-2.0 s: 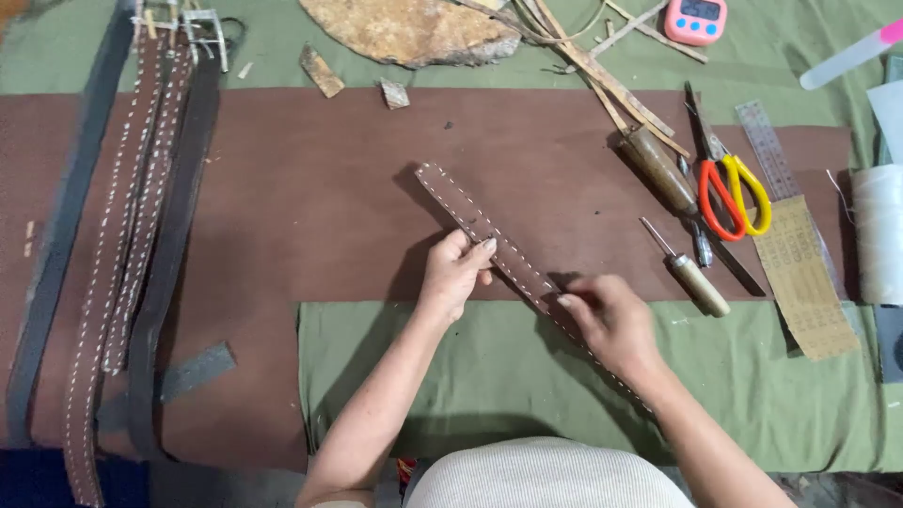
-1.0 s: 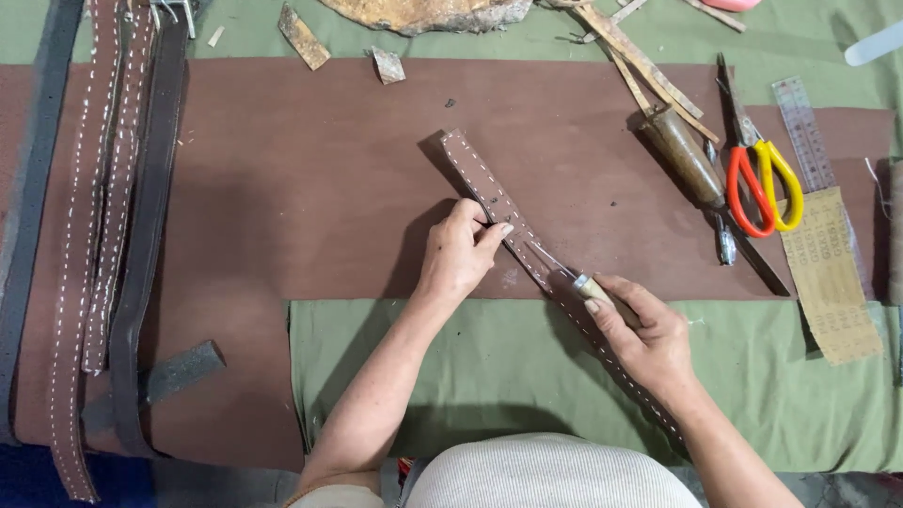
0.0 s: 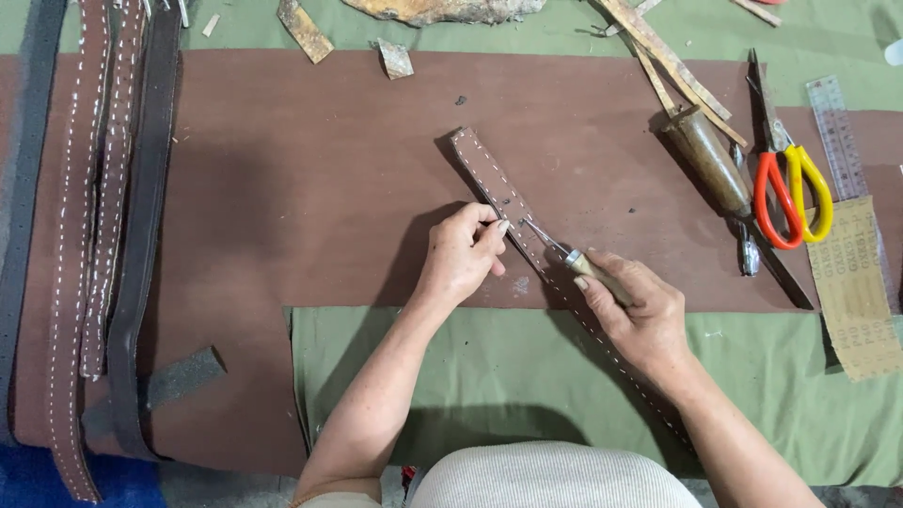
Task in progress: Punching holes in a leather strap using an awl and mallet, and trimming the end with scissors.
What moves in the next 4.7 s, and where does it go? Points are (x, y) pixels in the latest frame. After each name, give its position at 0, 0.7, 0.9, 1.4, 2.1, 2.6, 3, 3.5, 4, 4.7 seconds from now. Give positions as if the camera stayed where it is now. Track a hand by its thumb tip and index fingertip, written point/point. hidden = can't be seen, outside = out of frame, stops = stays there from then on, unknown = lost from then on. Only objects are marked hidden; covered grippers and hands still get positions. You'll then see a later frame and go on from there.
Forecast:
brown leather strap with white stitching: (567, 289) (570, 295) (578, 305) (591, 314) (590, 316) (590, 318) (579, 313) (574, 308) stops
awl with pale wooden handle: (577, 262) (578, 259) (577, 255) (580, 211) (609, 247) (595, 243) (596, 239) (604, 242) (602, 244) (573, 252)
left hand: (499, 228)/(501, 222) (501, 228)/(502, 222) (500, 228)/(502, 223) (502, 232)/(502, 226) (517, 223)/(494, 233) (518, 234)/(511, 226) (510, 223)/(503, 228) stops
right hand: (579, 278)/(588, 255) (577, 275)/(580, 252) (586, 270)/(580, 250) (571, 221)/(571, 204) (616, 275)/(612, 234) (592, 267)/(586, 233) (616, 246)/(599, 233) (630, 253)/(613, 229) (618, 266)/(612, 234) (587, 276)/(581, 253)

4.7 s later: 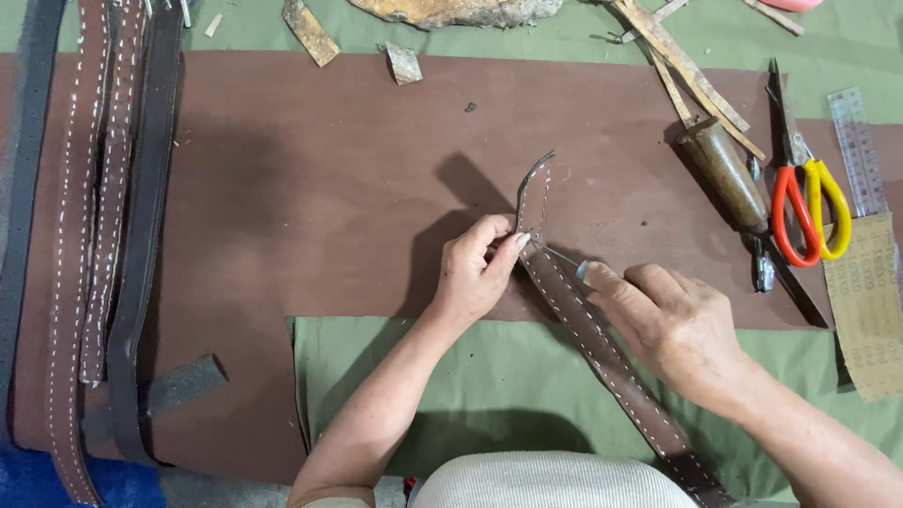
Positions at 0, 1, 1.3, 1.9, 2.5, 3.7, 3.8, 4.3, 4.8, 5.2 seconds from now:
brown leather strap with white stitching: (583, 325) (572, 328) (575, 327) (578, 328) (568, 327) (588, 324) (587, 323) (588, 324) (577, 327) (561, 328)
awl with pale wooden handle: (586, 271) (603, 265) (598, 268) (612, 281) (617, 283) (603, 286) (604, 284) (603, 277) (616, 267) (627, 255)
left hand: (521, 237)/(515, 240) (511, 228)/(508, 235) (513, 229)/(516, 227) (516, 228)/(514, 230) (528, 251)/(528, 222) (525, 235)/(521, 227) (525, 237)/(522, 228) (525, 240)/(524, 232) (528, 245)/(528, 242) (532, 250)/(535, 244)
right hand: (598, 293)/(593, 271) (621, 287)/(608, 254) (618, 284)/(605, 259) (625, 306)/(628, 272) (630, 307)/(628, 273) (616, 308)/(621, 278) (614, 308)/(623, 277) (604, 299)/(612, 275) (633, 298)/(623, 255) (664, 270)/(638, 242)

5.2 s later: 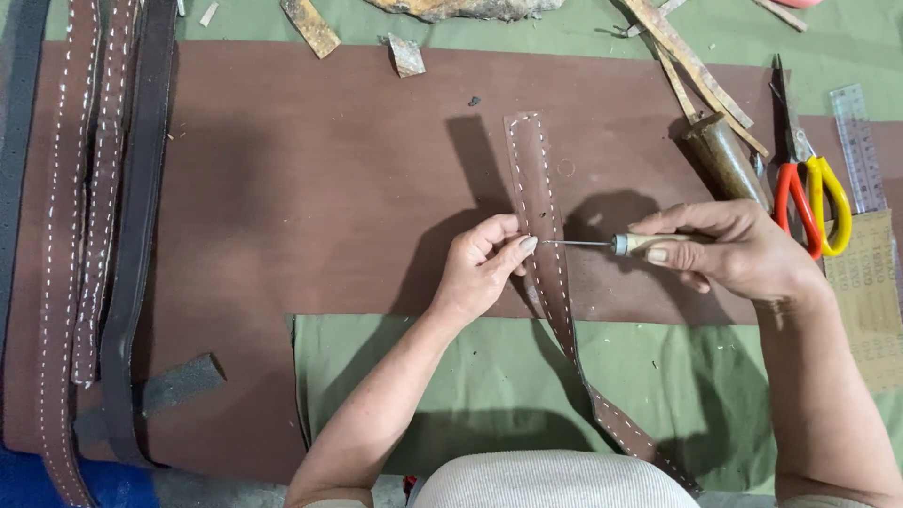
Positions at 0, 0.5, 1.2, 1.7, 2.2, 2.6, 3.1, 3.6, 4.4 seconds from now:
brown leather strap with white stitching: (560, 319) (555, 320) (552, 320) (551, 321) (551, 321) (563, 355) (606, 393) (651, 398) (628, 379)
awl with pale wooden handle: (626, 246) (617, 247) (620, 251) (607, 249) (610, 248) (601, 264) (615, 288) (668, 299) (645, 300)
left hand: (531, 241)/(534, 235) (533, 243)/(538, 238) (526, 243)/(537, 236) (526, 243)/(540, 232) (524, 242)/(534, 233) (525, 273)/(508, 205) (583, 310)/(611, 289) (644, 317)/(680, 303) (617, 305)/(607, 242)
right hand: (664, 261)/(637, 232) (646, 253)/(623, 231) (644, 276)/(625, 243) (632, 256)/(612, 233) (634, 269)/(617, 239) (610, 281)/(606, 250) (633, 306)/(640, 282) (652, 340)/(660, 345) (654, 294)/(649, 282)

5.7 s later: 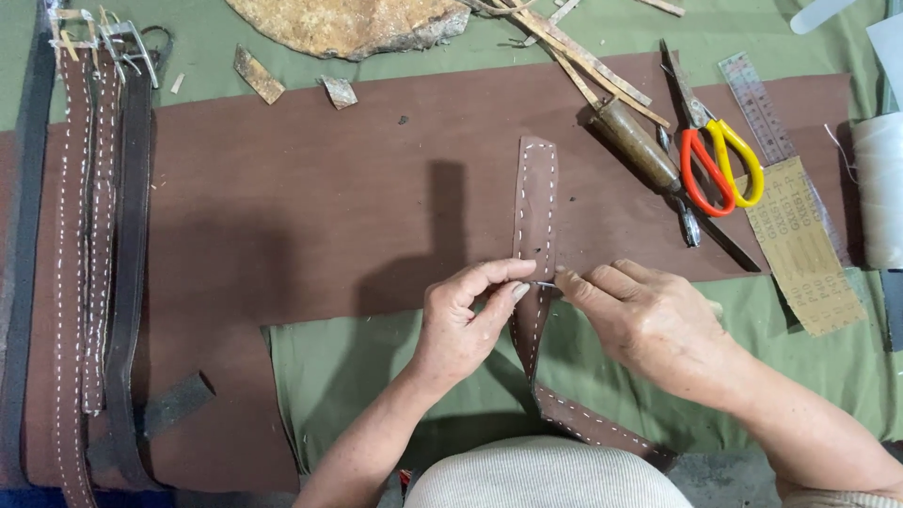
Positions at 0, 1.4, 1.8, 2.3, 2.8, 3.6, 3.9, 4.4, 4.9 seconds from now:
brown leather strap with white stitching: (528, 336) (536, 336) (531, 334) (527, 338) (524, 342) (519, 343) (506, 338) (530, 332) (524, 299)
awl with pale wooden handle: (552, 285) (545, 280) (541, 279) (546, 292) (544, 299) (544, 303) (517, 286) (555, 242) (577, 247)
left hand: (527, 285)/(534, 263) (518, 287)/(515, 255) (525, 289)/(521, 257) (521, 299)/(528, 271) (519, 303)/(525, 274) (517, 305)/(521, 277) (497, 290)/(500, 265) (518, 285)/(520, 262) (500, 258)/(497, 233)
right hand: (594, 296)/(562, 286) (586, 292)/(554, 276) (586, 290)/(550, 275) (590, 296)/(553, 287) (586, 304)/(551, 303) (562, 307)/(535, 303) (519, 284)/(502, 280) (556, 251)/(552, 240) (509, 317)/(531, 273)

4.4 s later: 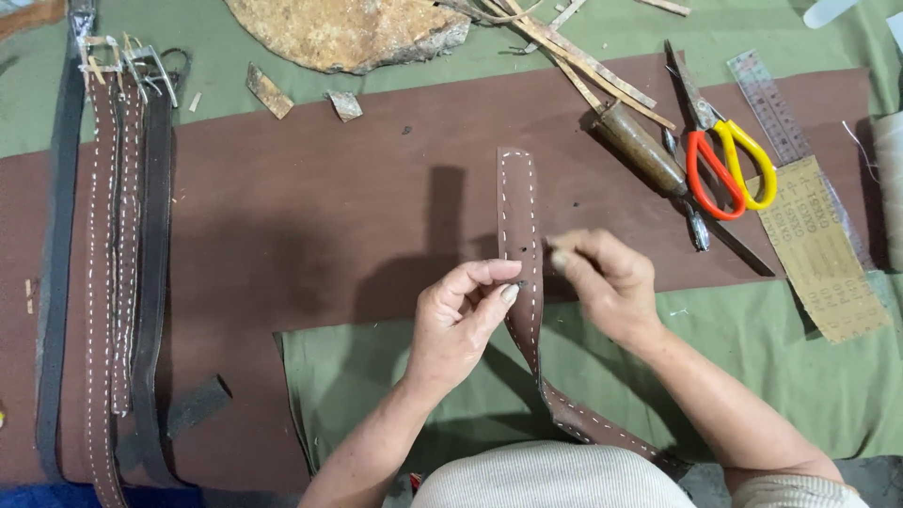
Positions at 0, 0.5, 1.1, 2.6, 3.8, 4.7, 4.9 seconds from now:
brown leather strap with white stitching: (528, 336) (523, 303) (568, 334) (560, 287) (597, 303) stops
scissors with red and yellow handles: (711, 134) (711, 134) (711, 134) (588, 301) (544, 322) (542, 335) (544, 336)
left hand: (516, 289)/(517, 266) (499, 263)/(495, 239) (466, 232)/(442, 208) (474, 228)/(474, 227) (478, 238)/(480, 239) stops
right hand: (557, 255)/(552, 244) (510, 321)/(532, 277) (590, 392)/(610, 394) (613, 333)/(594, 291) (574, 316)/(518, 330) (577, 329)/(517, 338) (581, 328)/(517, 346)

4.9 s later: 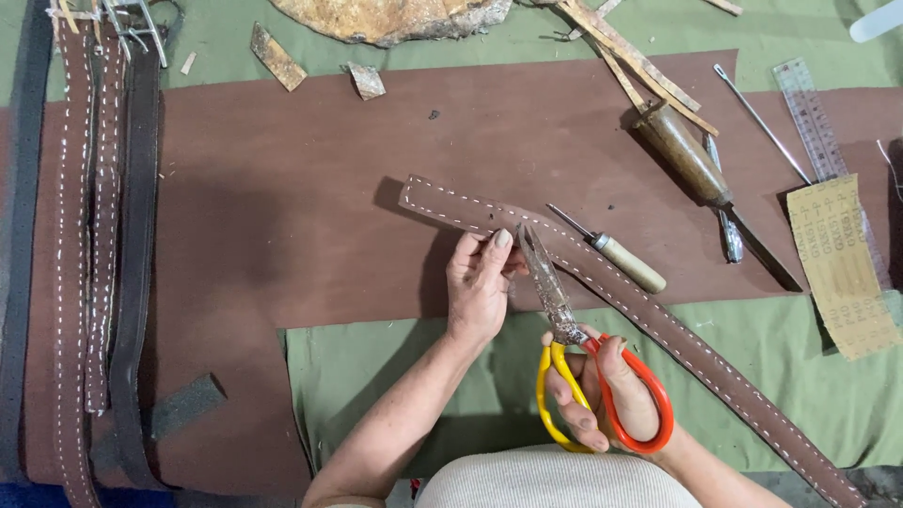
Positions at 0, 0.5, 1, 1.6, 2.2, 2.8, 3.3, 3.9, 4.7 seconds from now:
brown leather strap with white stitching: (635, 309) (656, 289) (667, 290) stops
scissors with red and yellow handles: (578, 344) (581, 344) (569, 348) (553, 348) (553, 345) (559, 341) (563, 337) (571, 334) (591, 333)
left hand: (504, 238)/(504, 243) (509, 247)/(504, 254) (501, 238)/(503, 256) (496, 229)/(493, 252) (499, 231)/(486, 245) (500, 227)/(487, 244) (504, 226)/(498, 245) (505, 228)/(500, 248) (499, 225)/(483, 259)
right hand: (615, 336)/(541, 350) (623, 331)/(547, 358) (599, 344)/(543, 345) (563, 356)/(535, 345) (573, 350)/(535, 347) (546, 355)/(534, 347) (548, 352)/(541, 344) (574, 351)/(551, 340) (612, 352)/(568, 336)

